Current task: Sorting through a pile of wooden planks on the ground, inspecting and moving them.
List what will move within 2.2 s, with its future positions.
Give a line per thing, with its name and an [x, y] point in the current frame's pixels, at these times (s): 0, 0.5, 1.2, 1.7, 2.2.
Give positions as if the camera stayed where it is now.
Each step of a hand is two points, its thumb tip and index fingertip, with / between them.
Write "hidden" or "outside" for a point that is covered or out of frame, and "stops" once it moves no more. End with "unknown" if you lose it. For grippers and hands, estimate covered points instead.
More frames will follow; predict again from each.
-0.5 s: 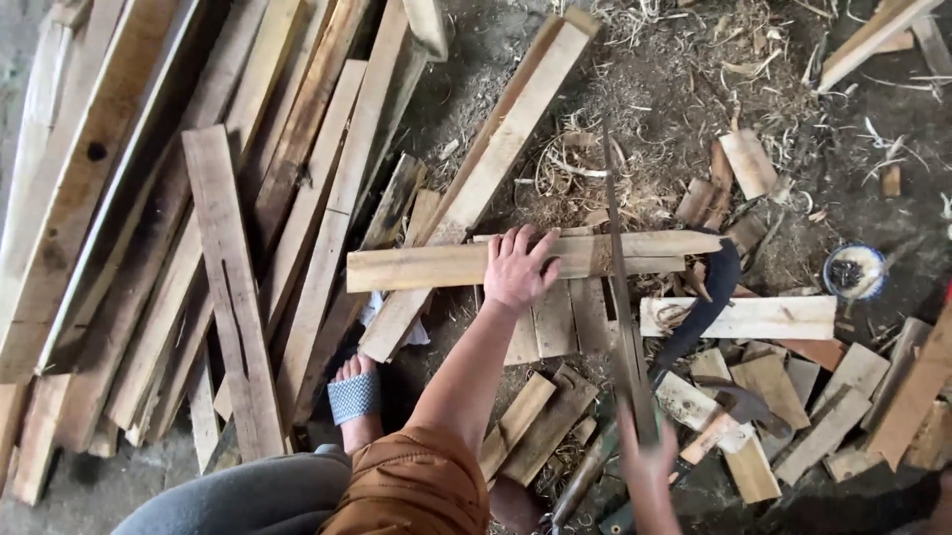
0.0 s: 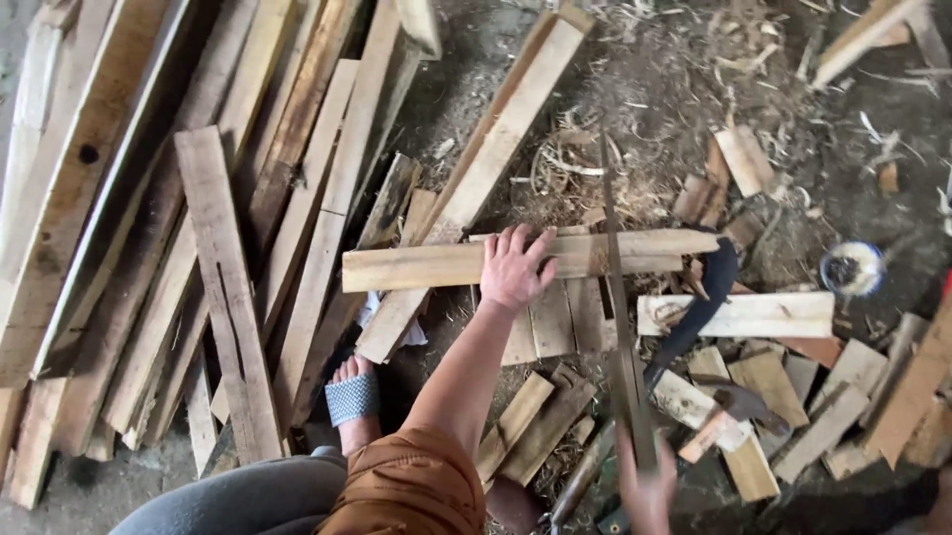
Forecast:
hand saw with green handle: [620, 312] [622, 348] [613, 281] [616, 250] [616, 246]
right hand: [619, 432]/[623, 437] [616, 462]/[627, 461] [607, 405]/[609, 408] [606, 376]/[609, 385] [608, 370]/[607, 379]

